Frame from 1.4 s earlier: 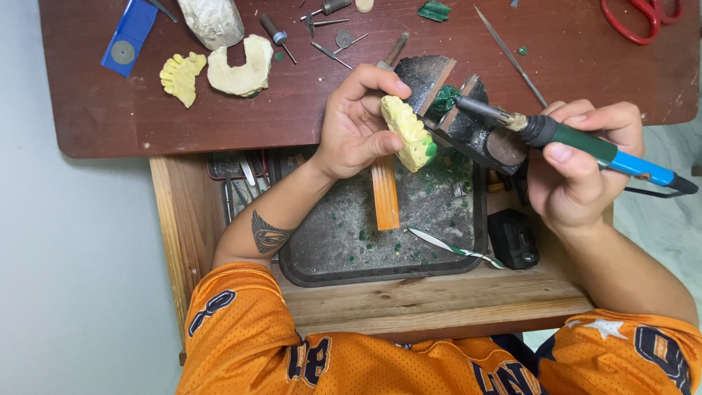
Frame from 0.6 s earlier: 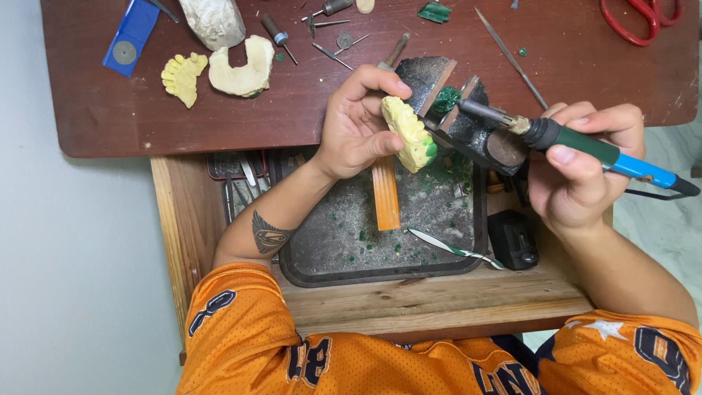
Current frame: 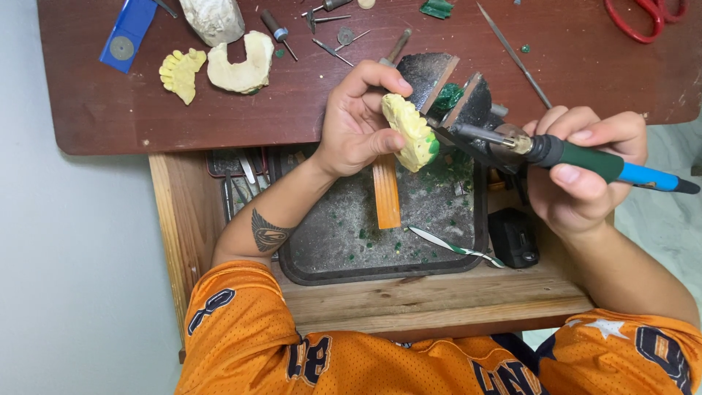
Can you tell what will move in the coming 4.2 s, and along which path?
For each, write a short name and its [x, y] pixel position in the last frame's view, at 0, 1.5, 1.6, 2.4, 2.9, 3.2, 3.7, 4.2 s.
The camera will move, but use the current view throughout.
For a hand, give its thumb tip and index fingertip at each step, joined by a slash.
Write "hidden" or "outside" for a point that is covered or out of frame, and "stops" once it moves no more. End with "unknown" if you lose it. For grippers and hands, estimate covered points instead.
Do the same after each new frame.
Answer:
blue and green soldering iron: [577, 157] [563, 164] [563, 164] [564, 164] [579, 155] [591, 136] stops
right hand: [559, 172]/[588, 142] [544, 181]/[573, 152] [543, 182]/[574, 152] [545, 179]/[575, 151] [561, 169]/[589, 137] [575, 147]/[598, 121] [569, 147]/[594, 123] [569, 146]/[594, 124]

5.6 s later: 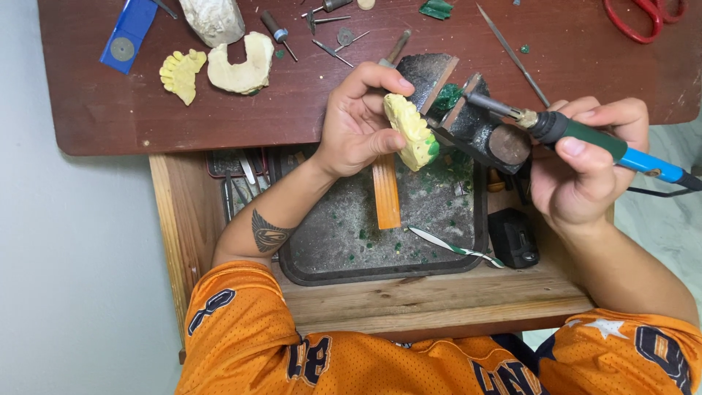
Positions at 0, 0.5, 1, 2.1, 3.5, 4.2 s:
blue and green soldering iron: [585, 135] [584, 135] [591, 141] [565, 164] stops
right hand: [568, 146]/[592, 122] [568, 146]/[593, 122] [576, 150]/[598, 125] [545, 178]/[574, 149] stops

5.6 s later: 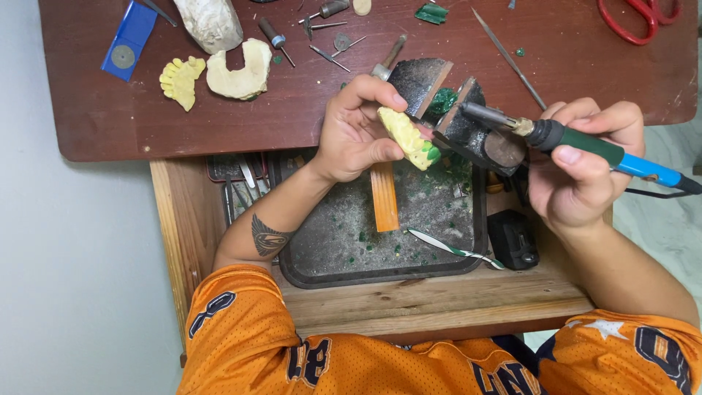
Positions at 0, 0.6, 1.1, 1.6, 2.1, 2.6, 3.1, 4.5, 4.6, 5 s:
blue and green soldering iron: [581, 143] [575, 140] [575, 139] [575, 139] [565, 163] [561, 165] stops
right hand: [566, 152]/[590, 128] [561, 150]/[584, 128] [560, 151]/[588, 127] [560, 150]/[584, 129] [547, 178]/[575, 150] [541, 180]/[570, 153] stops

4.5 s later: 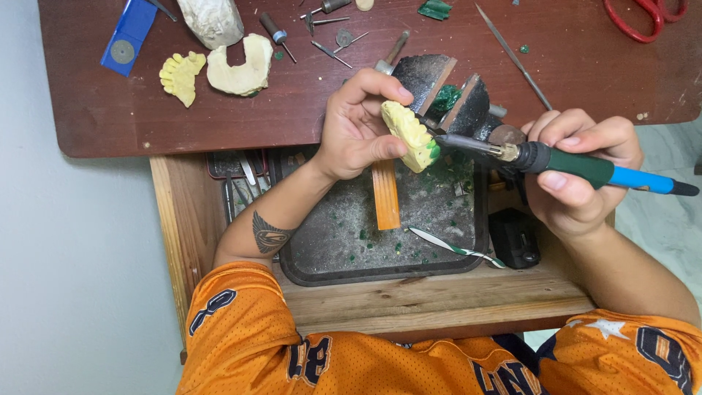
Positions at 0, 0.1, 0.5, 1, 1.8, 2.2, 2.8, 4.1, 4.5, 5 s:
blue and green soldering iron: [566, 163] [566, 164] [565, 163] [567, 164] [565, 165] [564, 167] [565, 167] [595, 138] [589, 139] [587, 136]
left hand: [405, 152]/[400, 96] [405, 152]/[399, 96] [405, 152]/[399, 96] [406, 151]/[400, 95] [404, 151]/[399, 95] [405, 155]/[397, 98] [405, 155]/[398, 100] [399, 144]/[401, 92] [401, 155]/[402, 120] [400, 152]/[401, 117]
right hand: [545, 178]/[577, 149] [547, 179]/[578, 151] [544, 178]/[576, 149] [547, 177]/[578, 149] [545, 180]/[576, 152] [544, 183]/[575, 153] [545, 182]/[576, 155] [580, 148]/[602, 125] [573, 150]/[598, 124] [573, 148]/[594, 121]

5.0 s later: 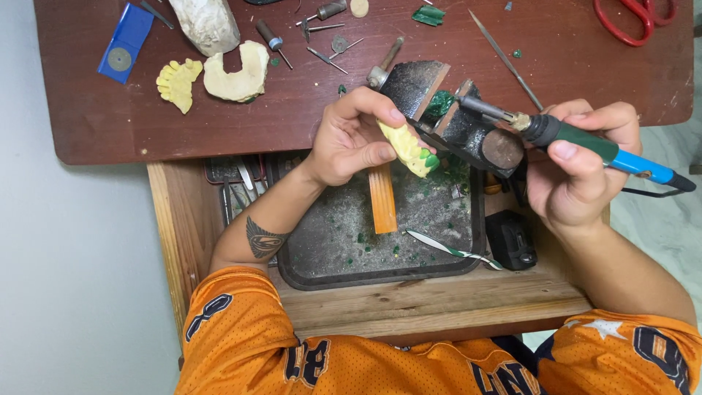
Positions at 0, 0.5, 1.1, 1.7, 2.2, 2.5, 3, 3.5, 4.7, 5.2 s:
blue and green soldering iron: [576, 138] [575, 137] [573, 139] [561, 169] stops
right hand: [563, 150]/[583, 124] [561, 150]/[585, 124] [558, 149]/[581, 125] [543, 183]/[570, 156] stops

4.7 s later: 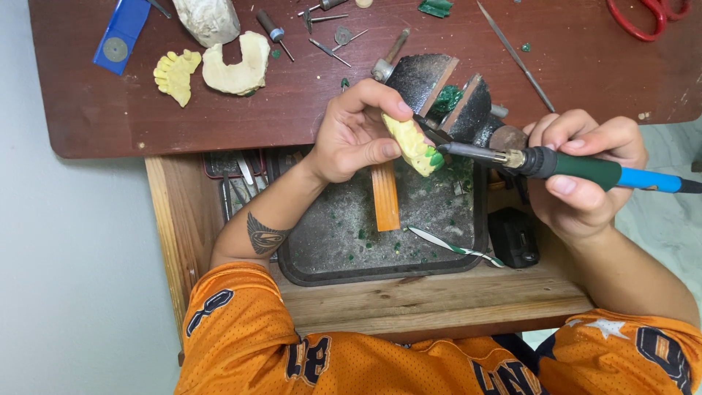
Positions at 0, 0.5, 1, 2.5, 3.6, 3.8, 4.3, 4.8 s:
blue and green soldering iron: [573, 167] [571, 166] [586, 157] [594, 137] [570, 170] stops
left hand: [398, 154]/[401, 114] [398, 153]/[401, 112] [398, 151]/[401, 107] [392, 138]/[401, 109] [396, 140]/[403, 107] stops
right hand: [554, 182]/[582, 151] [552, 181]/[582, 152] [570, 170]/[596, 138] [577, 145]/[603, 123] [548, 185]/[578, 156] stops

